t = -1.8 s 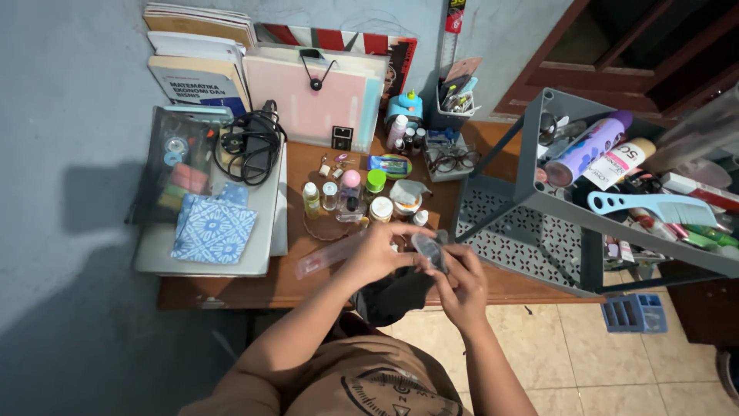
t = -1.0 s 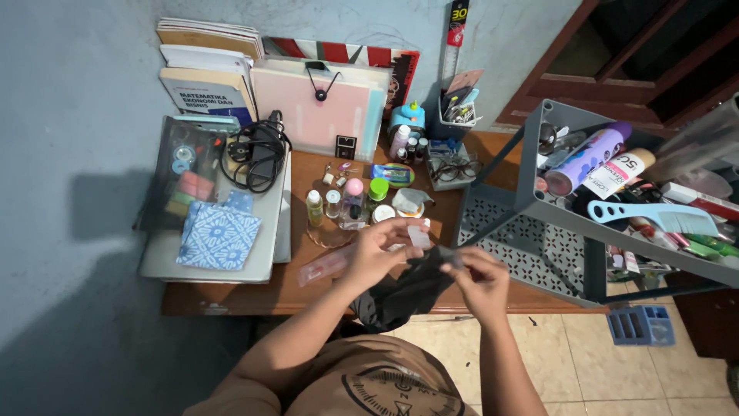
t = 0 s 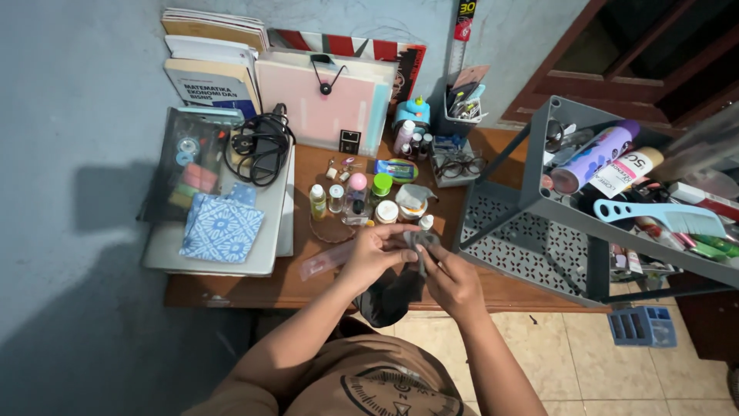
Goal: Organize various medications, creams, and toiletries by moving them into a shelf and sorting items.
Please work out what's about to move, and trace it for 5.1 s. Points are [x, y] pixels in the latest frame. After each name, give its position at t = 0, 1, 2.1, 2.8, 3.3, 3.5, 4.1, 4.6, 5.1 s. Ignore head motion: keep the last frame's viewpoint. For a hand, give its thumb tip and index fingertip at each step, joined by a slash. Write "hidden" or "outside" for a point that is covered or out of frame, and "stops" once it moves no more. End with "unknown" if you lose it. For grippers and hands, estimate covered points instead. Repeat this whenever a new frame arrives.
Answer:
black cloth: [390, 296] [389, 289] [380, 284] [404, 275] [424, 281] [427, 283] [419, 282] [413, 283] [396, 288]
small clear oval plastic case: [412, 239] [415, 242] [317, 246] stops
small flat white box: hidden hidden [389, 248] [389, 248] [401, 250] [400, 248] [394, 232] [395, 242] [423, 243]
left hand: [415, 256]/[419, 230] [415, 253]/[419, 231] [317, 242]/[311, 227] [369, 258]/[378, 247] [386, 260]/[389, 251] [385, 261]/[388, 252] [382, 238]/[383, 223] [390, 242]/[393, 234] [407, 249]/[404, 238]
right hand: [428, 268]/[420, 248] [430, 247]/[431, 244] [418, 239]/[417, 239] [466, 243]/[462, 245] [496, 258]/[492, 260] [501, 261]/[496, 262] [486, 256]/[482, 255] [469, 251]/[461, 246] [424, 248]/[430, 246]

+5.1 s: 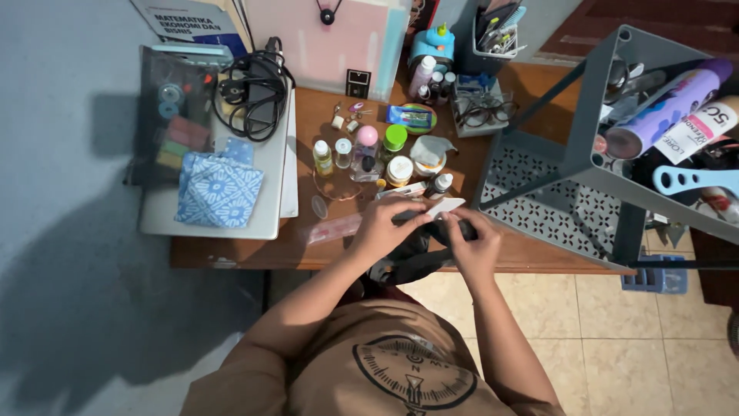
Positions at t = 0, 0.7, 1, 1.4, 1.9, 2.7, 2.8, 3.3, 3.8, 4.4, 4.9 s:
black cloth: [413, 257] [401, 255] [396, 260] [392, 258] [393, 256] [432, 254] [435, 254] [426, 255] [421, 258] [418, 257] [412, 259]
small flat white box: [445, 208] [379, 193] [325, 206] [323, 204] [318, 197] [331, 203] stops
orange and white ointment box: [403, 191] [403, 191] [403, 191] [403, 191] [403, 191] [408, 193] [410, 193] [409, 195] [403, 205] [412, 197] [351, 170]
left hand: [428, 217]/[425, 204] [372, 202]/[370, 195] [326, 212]/[321, 214] [327, 209]/[322, 213] [342, 199]/[338, 211] [400, 205]/[402, 188] [401, 204]/[402, 187] [393, 205]/[387, 197] [387, 219]/[384, 213] [402, 213]/[388, 200] [363, 197]/[350, 191]
right hand: [446, 214]/[453, 212] [436, 212]/[435, 206] [427, 208]/[426, 201] [419, 206]/[417, 200] [428, 208]/[429, 204] [475, 217]/[473, 213] [478, 217]/[476, 212] [469, 211]/[467, 207] [457, 213]/[456, 210] [459, 212]/[475, 186] [457, 214]/[460, 196]

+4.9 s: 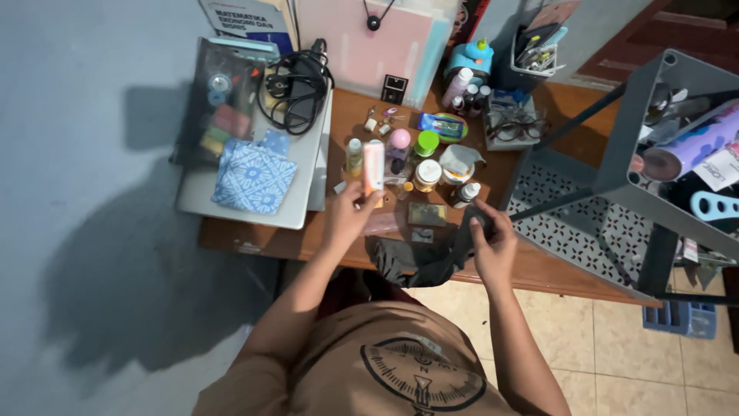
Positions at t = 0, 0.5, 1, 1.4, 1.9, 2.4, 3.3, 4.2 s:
black cloth: [425, 261] [421, 263] [421, 260] [445, 257] [454, 259] [431, 257] [448, 254] [486, 278]
orange and white ointment box: [373, 169] [334, 189] stops
tiny clear packet: [421, 236] [421, 236] [421, 236] [421, 236] [428, 210] [435, 183] [430, 162] [426, 169]
left hand: [382, 195]/[369, 189] [347, 203]/[324, 179] [354, 214]/[327, 180] [411, 235]/[416, 225] [416, 234]/[419, 227] [440, 192]/[438, 181] [424, 175]/[430, 169] [468, 228]/[473, 224]
right hand: [473, 220]/[477, 203] [464, 224]/[466, 209] [468, 229]/[468, 216] [481, 235]/[483, 221] [494, 244]/[497, 230] [484, 234]/[486, 221] [502, 238]/[504, 224] [530, 273]/[534, 258]

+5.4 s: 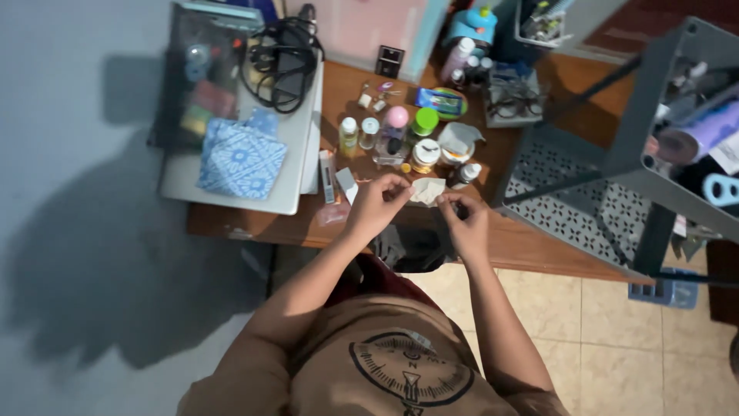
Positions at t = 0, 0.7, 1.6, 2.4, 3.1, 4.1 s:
black cloth: [413, 246] [404, 242] [408, 216] [431, 212] [485, 251] [464, 261]
crumpled white paper scrap: [427, 191] [379, 156] [380, 105] stops
left hand: [412, 190]/[408, 189] [362, 159]/[358, 156] [365, 83]/[363, 82] [414, 196]/[422, 184] [429, 220]/[424, 193] [440, 247]/[436, 222]
right hand: [440, 199]/[440, 200] [422, 183]/[422, 183] [424, 124]/[424, 125] [487, 195]/[486, 194] [533, 234]/[532, 238] [441, 237]/[445, 231]

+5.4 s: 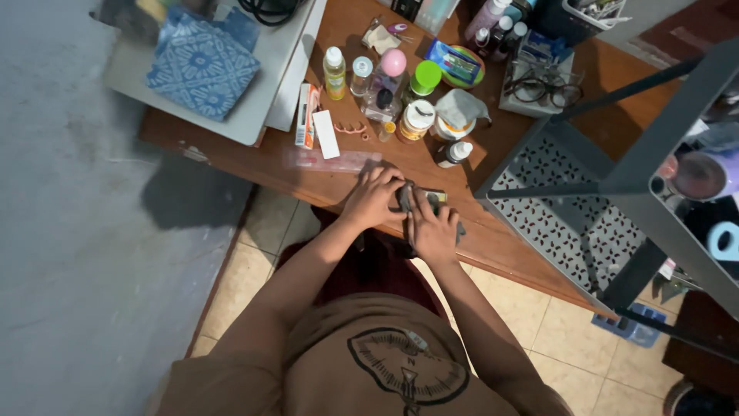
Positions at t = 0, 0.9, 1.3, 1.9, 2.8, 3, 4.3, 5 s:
black cloth: [416, 220] [417, 215] [424, 225] [420, 221] [418, 239] [414, 237] [422, 233] [424, 235]
right hand: [411, 218]/[411, 192] [414, 210]/[415, 188] [421, 226]/[419, 203] [415, 224]/[421, 200] [410, 221]/[403, 201] [409, 216]/[404, 194] [419, 215]/[434, 198] [436, 193]/[436, 179]

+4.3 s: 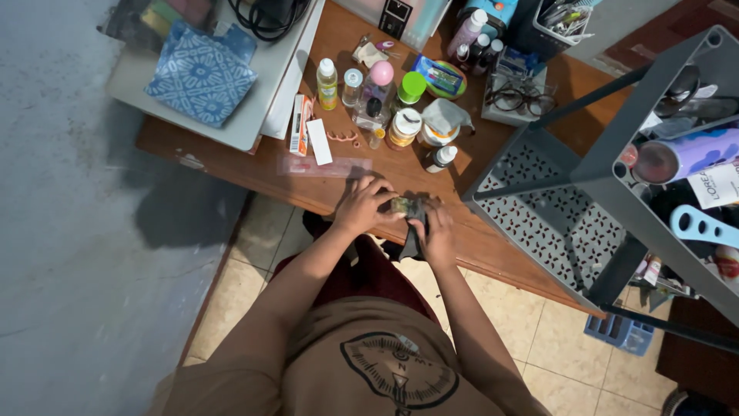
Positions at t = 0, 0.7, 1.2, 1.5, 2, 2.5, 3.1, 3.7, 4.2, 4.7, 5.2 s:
black cloth: [413, 237] [415, 240] [400, 241] [400, 242] [413, 236] [404, 235] [406, 237] [416, 240] [412, 248] [411, 238] [406, 216]
flat case with yellow-green label: [406, 208] [407, 204] [410, 204] [410, 203] [412, 203] [415, 202] [405, 203] [408, 206] [406, 216] [413, 201] [390, 160]
left hand: [399, 217]/[396, 197] [401, 218]/[401, 186] [390, 216]/[398, 188] [393, 219]/[398, 189] [401, 217]/[396, 189] [394, 215]/[396, 188] [399, 217]/[396, 188] [402, 216]/[394, 196] [401, 217]/[393, 206] [405, 196]/[398, 191] [384, 158]/[381, 143]
right hand: [410, 219]/[424, 203] [425, 198]/[425, 185] [400, 225]/[391, 209] [392, 217]/[387, 199] [420, 225]/[417, 204] [400, 222]/[397, 199] [412, 208]/[420, 183] [415, 220]/[429, 196] [425, 217]/[428, 214] [440, 197]/[432, 201] [415, 162]/[424, 160]

